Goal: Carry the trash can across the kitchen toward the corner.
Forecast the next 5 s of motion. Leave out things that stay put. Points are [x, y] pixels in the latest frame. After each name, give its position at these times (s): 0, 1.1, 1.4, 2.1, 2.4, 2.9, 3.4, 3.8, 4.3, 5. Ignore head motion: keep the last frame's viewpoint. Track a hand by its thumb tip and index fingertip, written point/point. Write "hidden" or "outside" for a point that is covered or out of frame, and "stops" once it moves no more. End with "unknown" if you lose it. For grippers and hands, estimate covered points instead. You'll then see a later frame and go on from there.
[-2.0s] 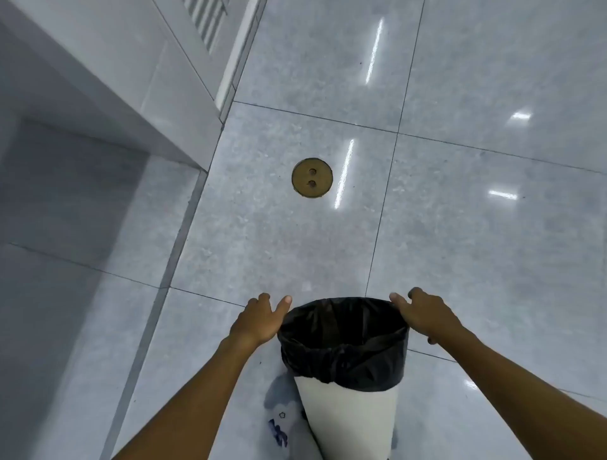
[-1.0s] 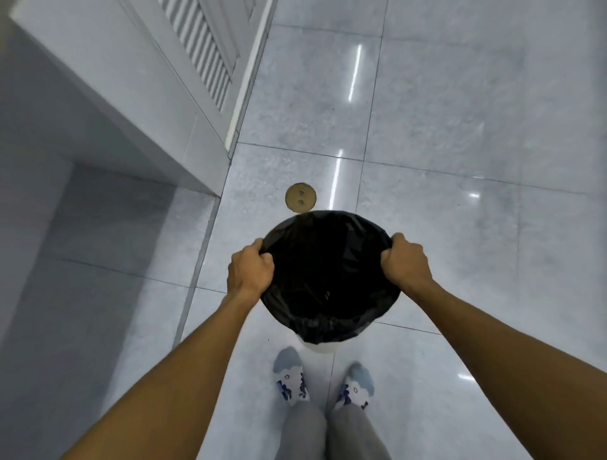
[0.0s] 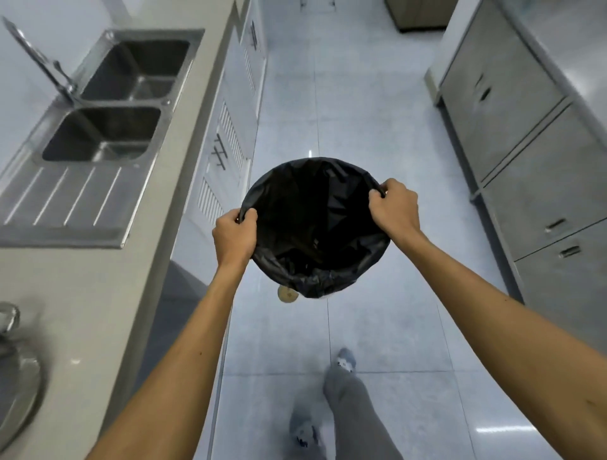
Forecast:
white trash can with black liner: [316, 229] [356, 16] outside outside outside outside outside outside outside outside
left hand: [252, 213]/[254, 227] [310, 1]/[315, 15] outside outside outside outside outside outside outside outside
right hand: [378, 192]/[378, 197] [399, 7]/[398, 14] outside outside outside outside outside outside outside outside

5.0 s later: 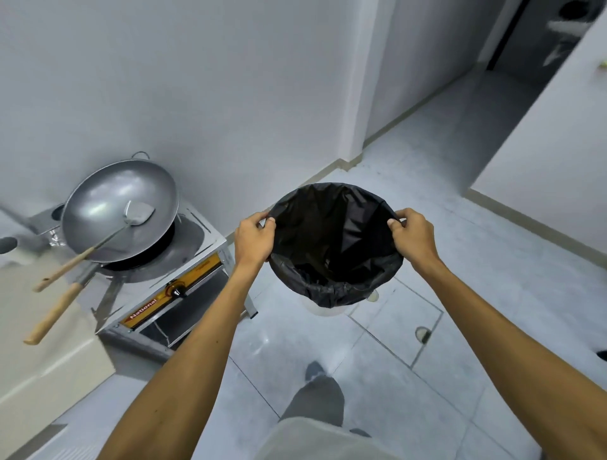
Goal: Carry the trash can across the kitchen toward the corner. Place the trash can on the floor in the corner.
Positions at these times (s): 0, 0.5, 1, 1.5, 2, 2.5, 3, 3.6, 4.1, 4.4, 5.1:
white trash can with black liner: [335, 248] [302, 190] [292, 179] [287, 187] [281, 225] [274, 256] [273, 261] [275, 265] [272, 262] [265, 255] [255, 248]
left hand: [270, 216]/[271, 210] [244, 182]/[241, 177] [246, 183]/[243, 182] [247, 193]/[247, 192] [251, 234]/[251, 232] [251, 264]/[249, 263] [250, 268]/[247, 267] [252, 273]/[249, 271] [256, 272]/[253, 275] [248, 265]/[246, 267] [236, 258]/[233, 259]
right hand: [393, 219]/[393, 217] [337, 156]/[336, 157] [310, 147]/[309, 150] [302, 161]/[301, 162] [293, 201]/[293, 201] [285, 235]/[284, 235] [284, 242]/[283, 241] [284, 245]/[284, 244] [289, 241]/[280, 249] [281, 236]/[274, 244] [270, 229]/[266, 236]

